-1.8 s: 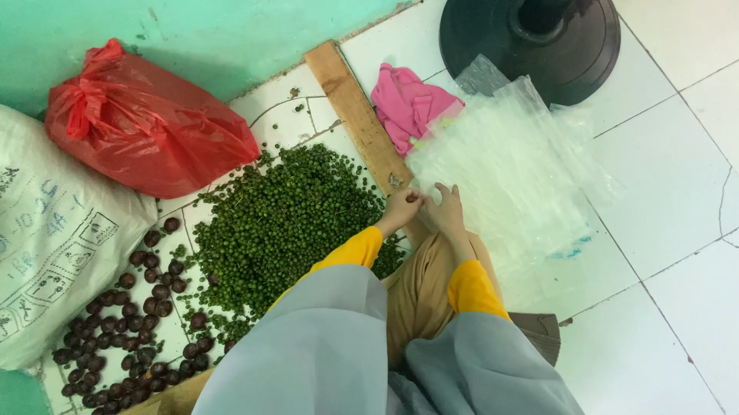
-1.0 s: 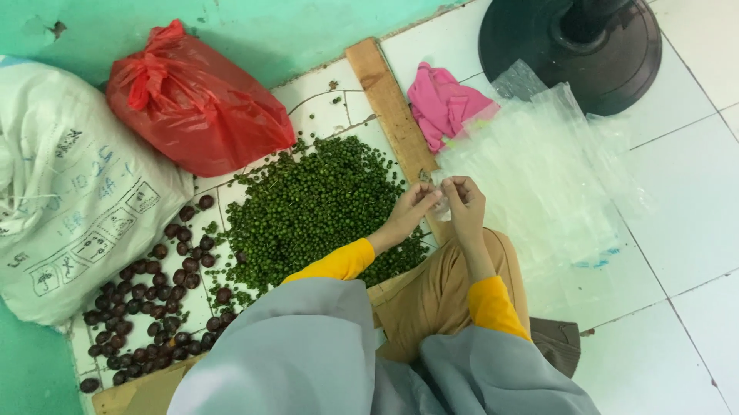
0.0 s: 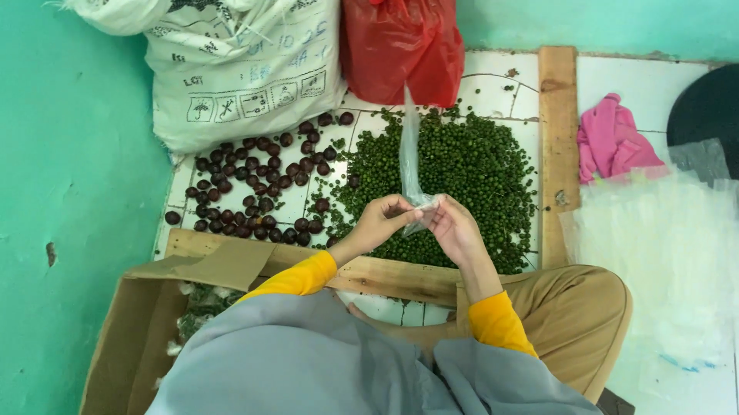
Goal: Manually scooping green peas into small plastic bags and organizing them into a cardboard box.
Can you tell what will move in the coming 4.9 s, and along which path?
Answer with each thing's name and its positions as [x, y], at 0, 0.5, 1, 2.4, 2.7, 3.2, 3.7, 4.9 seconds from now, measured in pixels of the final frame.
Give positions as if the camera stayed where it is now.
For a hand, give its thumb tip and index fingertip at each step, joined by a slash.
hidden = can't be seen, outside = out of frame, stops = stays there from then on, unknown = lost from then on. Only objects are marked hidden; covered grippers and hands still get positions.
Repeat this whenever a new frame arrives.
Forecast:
small clear plastic bag: [411, 173] [421, 198] [408, 214] [359, 207] [371, 203] [375, 209] [395, 212] [403, 218]
handful of green peas: hidden hidden hidden hidden hidden hidden [457, 205] [411, 214]
left hand: [419, 212]/[417, 212] [384, 207]/[392, 211] [397, 217]/[399, 228] [387, 225]/[383, 213] [386, 210]/[382, 207] [383, 205]/[382, 208] [403, 210]/[400, 209] [402, 207]/[407, 210]
right hand: [441, 198]/[436, 206] [402, 226]/[401, 226] [414, 220]/[409, 223] [393, 227]/[383, 208] [422, 206]/[413, 203] [469, 231]/[463, 222] [462, 206]/[458, 195] [424, 213]/[410, 203]

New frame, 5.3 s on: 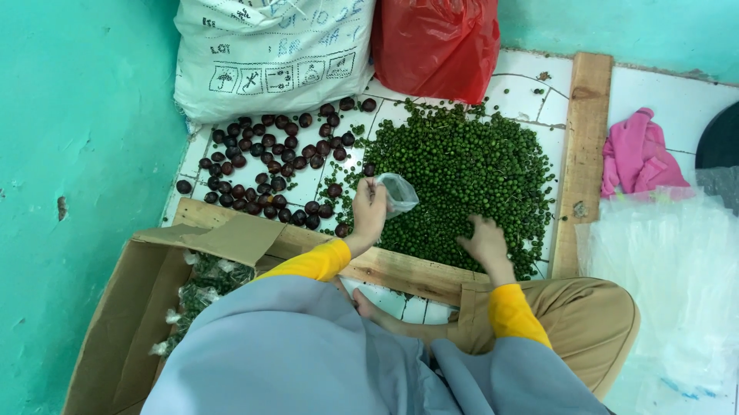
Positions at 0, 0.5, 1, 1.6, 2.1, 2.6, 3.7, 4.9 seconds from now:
small clear plastic bag: [396, 195] [417, 210] [407, 200] [416, 201] [414, 208] [396, 196] [394, 199] [413, 206]
left hand: [378, 187]/[383, 190] [423, 212]/[419, 211] [397, 197]/[396, 197] [404, 195]/[404, 194] [419, 206]/[415, 202] [381, 187]/[384, 190] [382, 190]/[382, 191] [400, 196]/[402, 196]
right hand: [456, 241]/[470, 220] [469, 212]/[467, 206] [463, 214]/[461, 201] [477, 229]/[477, 222] [438, 205]/[429, 205] [451, 241]/[455, 223] [452, 216]/[463, 196] [460, 202]/[467, 181]

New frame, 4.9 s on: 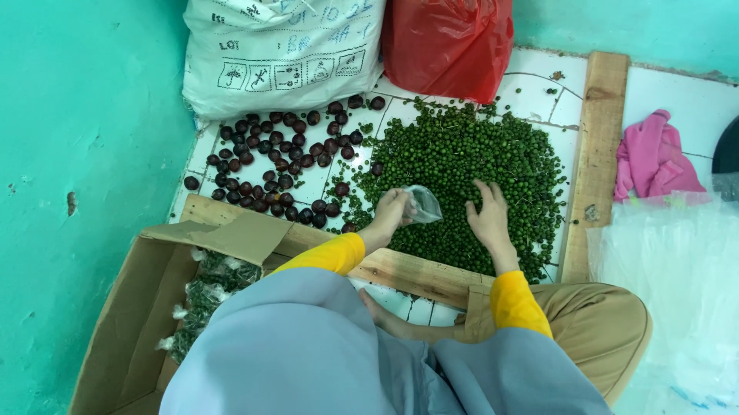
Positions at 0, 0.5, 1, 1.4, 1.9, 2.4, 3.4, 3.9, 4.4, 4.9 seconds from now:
small clear plastic bag: [420, 205] [418, 202] [419, 209] [419, 215] [427, 213] [407, 188] [415, 203] [409, 198] [415, 203] [396, 190]
handful of green peas: hidden [490, 207] [439, 209] hidden hidden hidden hidden hidden hidden hidden
handful of green peas: hidden hidden hidden hidden hidden hidden [452, 206] [478, 209] hidden hidden
left hand: [408, 196]/[409, 195] [402, 191]/[407, 192] [428, 206]/[428, 204] [422, 208]/[418, 213] [423, 206]/[422, 213] [393, 182]/[392, 189] [419, 198]/[418, 205] [397, 189]/[397, 197] [409, 193]/[410, 201] [379, 186]/[380, 193]
right hand: [468, 203]/[475, 181] [489, 209]/[486, 201] [450, 213]/[431, 194] [433, 216]/[440, 194] [454, 190]/[453, 189] [484, 220]/[480, 209] [451, 196]/[450, 191] [478, 200]/[479, 196] [445, 205]/[426, 194] [460, 227]/[467, 207]

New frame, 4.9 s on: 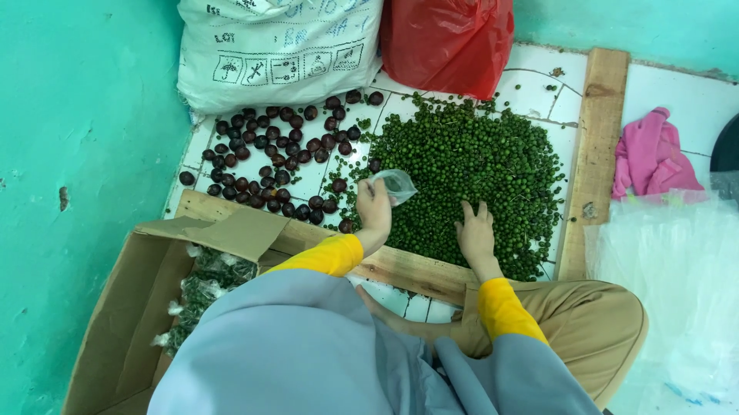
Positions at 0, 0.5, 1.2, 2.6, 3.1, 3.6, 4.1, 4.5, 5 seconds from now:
small clear plastic bag: [395, 187] [409, 201] [404, 195] [402, 204] [403, 198] [400, 202] [408, 205] [409, 207] [399, 207]
left hand: [377, 183]/[378, 189] [426, 203]/[420, 207] [394, 189]/[396, 195] [423, 204]/[420, 206] [392, 190]/[394, 200] [390, 195]/[383, 202] [406, 198]/[397, 200] [405, 195]/[402, 195] [405, 197]/[405, 201]
right hand: [458, 224]/[466, 203] [480, 191]/[473, 185] [445, 193]/[446, 182] [442, 213]/[425, 196] [439, 189]/[441, 184] [449, 217]/[448, 212] [465, 198]/[468, 190] [470, 190]/[467, 195] [412, 216]/[406, 203]

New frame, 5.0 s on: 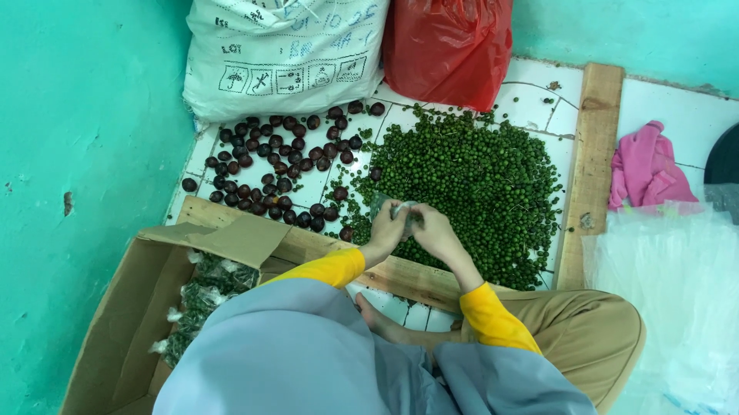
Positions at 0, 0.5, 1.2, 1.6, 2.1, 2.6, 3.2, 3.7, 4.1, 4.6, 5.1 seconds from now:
small clear plastic bag: [400, 216] [380, 206] [408, 214] [409, 214] [410, 214] [402, 215] [396, 208] [412, 217] [403, 218] [403, 213] [400, 211]
handful of green peas: hidden hidden hidden hidden hidden hidden hidden [455, 217] [427, 222] hidden hidden
left hand: [405, 206]/[405, 209] [363, 193]/[363, 197] [400, 201]/[401, 204] [402, 202]/[402, 206] [405, 203]/[405, 207] [406, 206]/[407, 209] [379, 194]/[381, 198] [413, 208]/[411, 209] [419, 211]/[417, 213] [395, 201]/[395, 204] [382, 197]/[386, 202]
right hand: [412, 224]/[407, 211] [443, 216]/[451, 206] [451, 220]/[448, 207] [433, 239]/[428, 226] [457, 216]/[448, 202] [416, 224]/[412, 206] [437, 237]/[435, 218] [459, 213]/[456, 205] [435, 232]/[418, 211] [421, 210]/[421, 205] [431, 240]/[428, 228]

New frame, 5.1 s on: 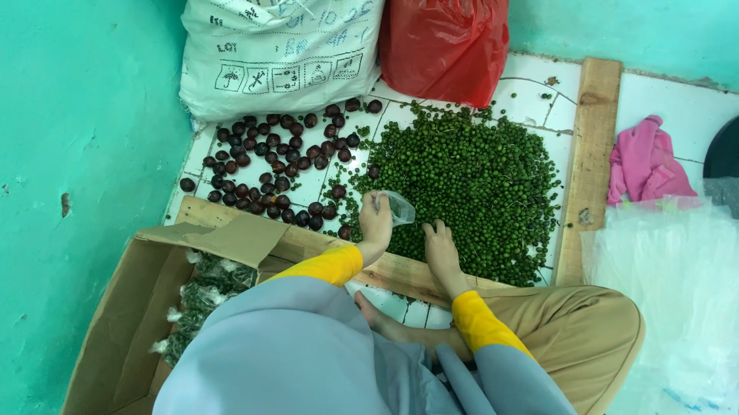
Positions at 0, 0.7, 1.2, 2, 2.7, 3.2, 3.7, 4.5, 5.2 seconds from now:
small clear plastic bag: [398, 209] [404, 213] [407, 213] [405, 213] [385, 205] [391, 204] [409, 207] [414, 212] [404, 210]
handful of green peas: hidden hidden hidden hidden hidden hidden [454, 218] [461, 205] [434, 210]
left hand: [380, 195]/[384, 200] [390, 199]/[393, 202] [400, 200]/[401, 201] [399, 199]/[403, 201] [367, 192]/[374, 195] [372, 191]/[379, 194] [404, 200]/[404, 196] [413, 207]/[414, 203] [395, 201]/[396, 198]
right hand: [430, 238]/[427, 226] [430, 244]/[431, 224] [455, 220]/[455, 215] [427, 217]/[415, 204] [420, 225]/[413, 213] [397, 235]/[399, 221] [453, 220]/[441, 208] [465, 207]/[454, 196] [423, 209]/[418, 197]

